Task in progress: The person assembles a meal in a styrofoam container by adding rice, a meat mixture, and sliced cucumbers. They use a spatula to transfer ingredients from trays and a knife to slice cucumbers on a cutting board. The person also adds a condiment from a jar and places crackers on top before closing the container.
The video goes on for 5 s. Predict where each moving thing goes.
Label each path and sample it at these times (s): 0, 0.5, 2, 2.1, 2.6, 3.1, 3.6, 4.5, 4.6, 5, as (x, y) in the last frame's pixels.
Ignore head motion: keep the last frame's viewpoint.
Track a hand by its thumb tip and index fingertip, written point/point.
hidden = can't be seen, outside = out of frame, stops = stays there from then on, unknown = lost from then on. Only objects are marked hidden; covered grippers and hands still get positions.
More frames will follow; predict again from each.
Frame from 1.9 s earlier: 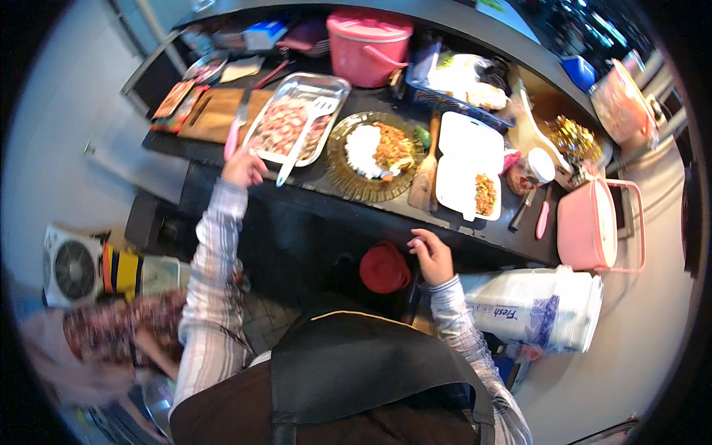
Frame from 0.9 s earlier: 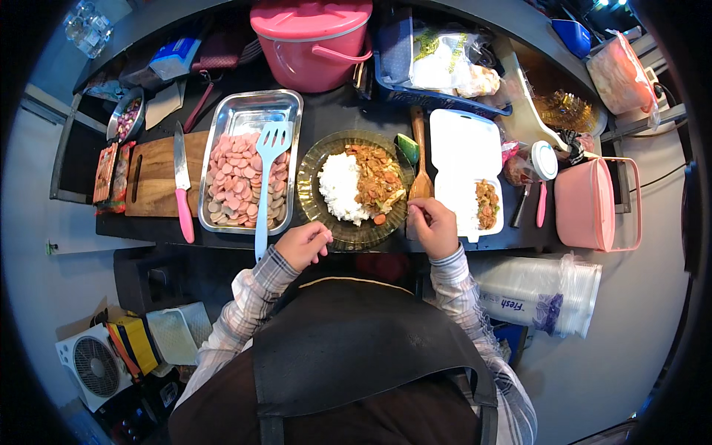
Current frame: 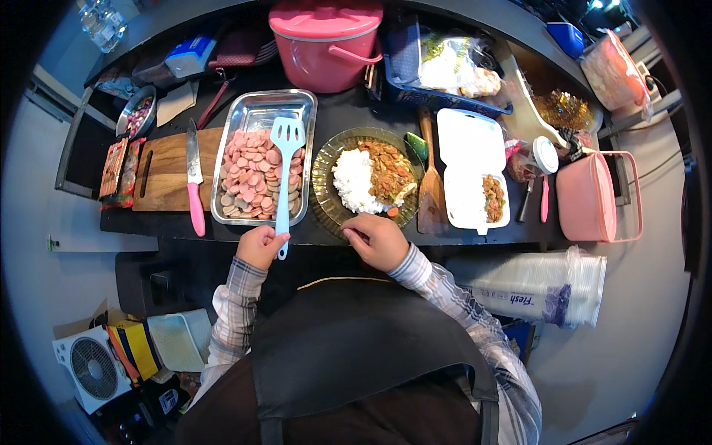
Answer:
light blue slotted spatula: (285, 180) (373, 189) (388, 184) (397, 185) (417, 188) (416, 193) (421, 168) (272, 162) (272, 160) (266, 160)
left hand: (288, 235)/(279, 245) (383, 283)/(376, 276) (374, 297)/(374, 291) (371, 275)/(373, 269) (341, 216)/(347, 206) (276, 203)/(281, 191) (268, 196)/(272, 185) (234, 198)/(235, 184) (235, 204)/(234, 188) (264, 203)/(262, 166)
right hand: (350, 235)/(349, 231) (362, 246)/(371, 212) (424, 242)/(422, 235) (427, 247)/(427, 237) (429, 244)/(429, 240) (428, 231)/(430, 225) (425, 215)/(429, 197) (269, 205)/(264, 186) (265, 199)/(260, 182) (311, 186)/(310, 168)

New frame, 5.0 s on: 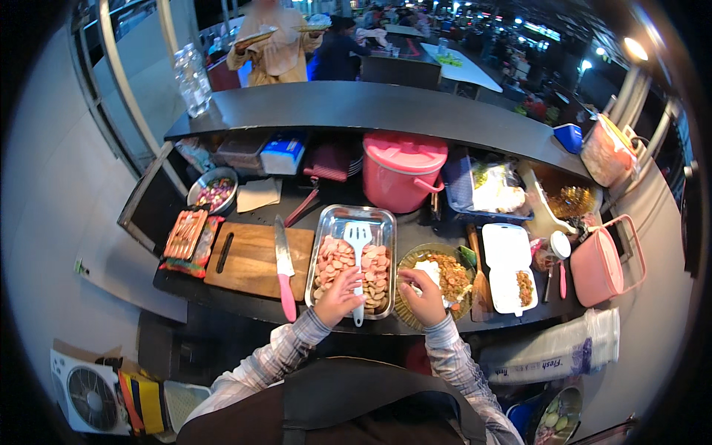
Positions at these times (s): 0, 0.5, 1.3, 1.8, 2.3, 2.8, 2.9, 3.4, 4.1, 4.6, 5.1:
clear condiment jar: (550, 251) (550, 251) (550, 251) (547, 257) (495, 321) (432, 382) (425, 389) (427, 373) (461, 329) (440, 332) (425, 340)
white jar lid: (561, 245) (561, 245) (561, 245) (557, 241) (513, 309) (463, 375) (455, 383) (458, 364) (531, 265) (540, 272) (540, 272)
small metal spoon: hidden hidden hidden hidden hidden hidden hidden hidden (456, 317) (456, 317) (436, 327)
left hand: (364, 299)/(359, 269) (419, 305)/(419, 278) (469, 289)/(459, 272) (476, 300)/(465, 283) (497, 350)/(494, 298) (426, 401)/(443, 348) (416, 407)/(436, 356) (429, 396)/(433, 345) (475, 355)/(449, 312) (448, 356)/(427, 323) (431, 354)/(416, 330)
right hand: (402, 287)/(401, 274) (450, 304)/(451, 293) (548, 257)/(547, 249) (549, 250)/(563, 230) (503, 324)/(509, 284) (472, 385)/(445, 359) (467, 390)/(437, 371) (454, 385)/(449, 339) (524, 275)/(535, 256) (529, 286)/(528, 276) (460, 342)/(465, 339)

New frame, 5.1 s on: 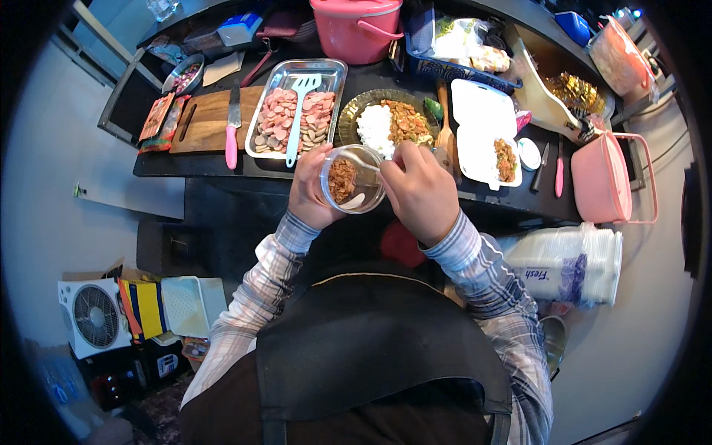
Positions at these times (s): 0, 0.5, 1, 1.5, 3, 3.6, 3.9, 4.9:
clear condiment jar: (349, 180) (341, 171) (354, 170) (345, 175) (358, 188) (422, 216) (464, 219) (557, 151)
small metal spoon: (367, 167) (356, 181) (389, 170) (433, 136) (389, 192) (423, 219) (567, 155) (567, 155)
left hand: (362, 203)/(324, 157) (347, 191)/(319, 145) (355, 202)/(335, 145) (355, 208)/(323, 155) (365, 221)/(337, 169) (416, 249)/(416, 190) (458, 250)/(460, 191) (434, 227)/(433, 200)
right hand: (385, 182)/(391, 177) (362, 180)/(369, 181) (412, 168)/(411, 174) (451, 131)/(453, 138) (412, 184)/(417, 181) (441, 204)/(442, 192) (477, 212)/(477, 202) (570, 140)/(572, 152)

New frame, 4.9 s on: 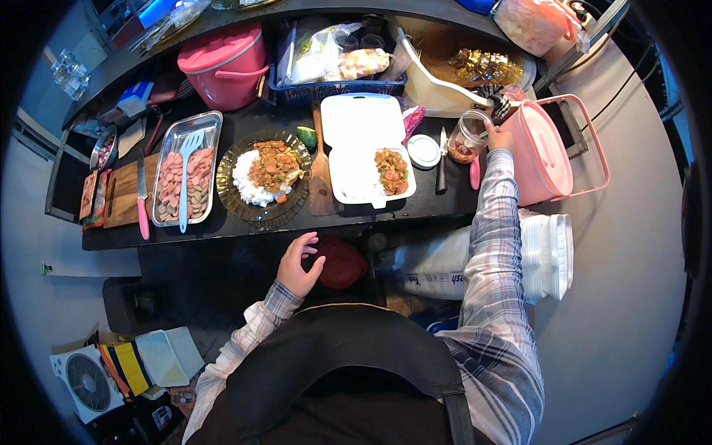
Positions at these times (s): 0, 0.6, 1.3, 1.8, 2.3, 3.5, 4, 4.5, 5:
clear condiment jar: (468, 137) (473, 140) (329, 244) (319, 237) (318, 234) (326, 241) (328, 247) (327, 236) (340, 241)
small metal spoon: (476, 137) (476, 137) (340, 229) (343, 236) (381, 190) (343, 231) (344, 246) (393, 169) (355, 243)
left hand: (322, 260)/(314, 234) (323, 262)/(316, 236) (331, 264)/(313, 218) (326, 253)/(298, 218) (331, 256)/(294, 215) (335, 258)/(301, 220) (336, 259)/(305, 227) (337, 259)/(302, 216) (348, 269)/(317, 216)
right hand: (482, 121)/(489, 133) (494, 138)/(498, 140) (357, 236)/(359, 232) (366, 226)/(364, 230) (410, 187)/(408, 192) (371, 247)/(372, 244) (366, 236)/(367, 240) (417, 172)/(417, 172) (386, 231)/(385, 215)

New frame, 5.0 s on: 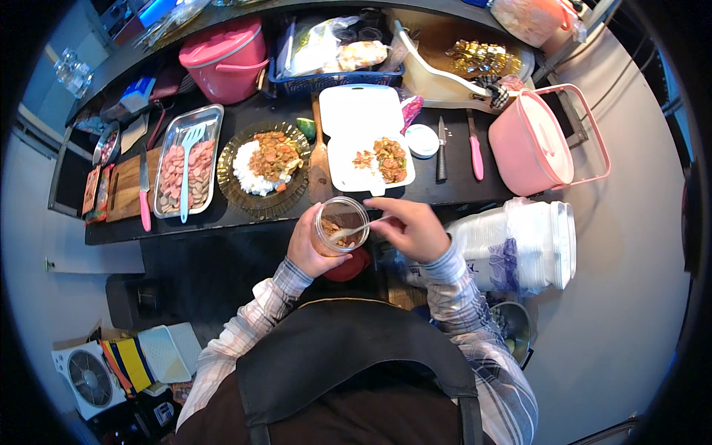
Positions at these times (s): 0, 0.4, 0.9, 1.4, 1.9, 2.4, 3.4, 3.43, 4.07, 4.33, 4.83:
clear condiment jar: (338, 228) (380, 228) (463, 136) (468, 125) stops
small metal spoon: (354, 230) (474, 119) stops
small black-handled knife: (441, 149) (441, 149) (441, 149) (441, 149) (440, 137) (438, 173) (327, 200) (328, 200) (322, 195) (319, 195) (317, 190)
green cucumber piece: (306, 128) (306, 128) (306, 128) (306, 128) (306, 125) (289, 95) (319, 185) stops
left hand: (347, 258)/(316, 204) (383, 265)/(362, 200) (332, 234)/(326, 213) (289, 159)/(286, 148) (313, 133)/(294, 112) (297, 112)/(272, 90) (325, 201)/(316, 185) stops
right hand: (383, 216)/(382, 200) (405, 215)/(399, 204) (488, 129)/(487, 126) (490, 120)/(490, 122) (436, 162)/(447, 148) (419, 187)/(417, 194) (348, 226)/(353, 212) (347, 225)/(352, 213) (347, 224)/(354, 223) (345, 222)/(350, 221) (343, 216)/(349, 215)

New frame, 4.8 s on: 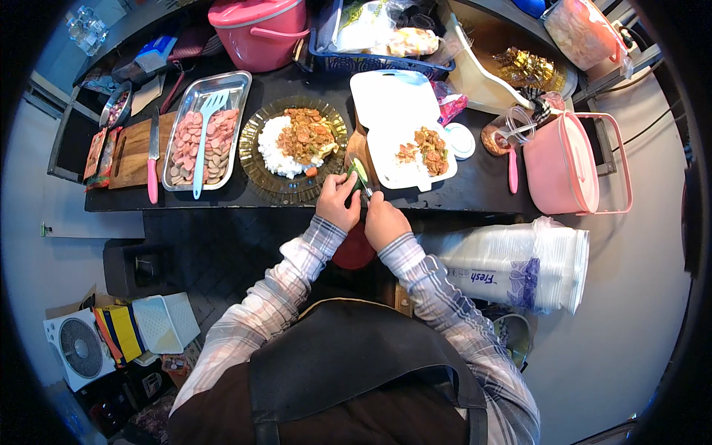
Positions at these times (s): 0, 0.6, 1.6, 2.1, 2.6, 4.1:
small black-handled knife: (364, 186) (367, 181) (366, 192) (365, 191) (369, 190) (408, 86)
cucumber slices: hidden (365, 171) (365, 171) (365, 171) (367, 172) (391, 132)
left hand: (357, 194)/(355, 173) (357, 193)/(353, 172) (352, 192)/(352, 174) (356, 193)/(355, 176) (365, 185)/(356, 160) (386, 129)/(390, 119)
right hand: (372, 209)/(379, 209) (374, 198)/(381, 199) (374, 213)/(380, 213) (374, 210)/(379, 210) (371, 205)/(380, 205) (401, 116)/(403, 114)

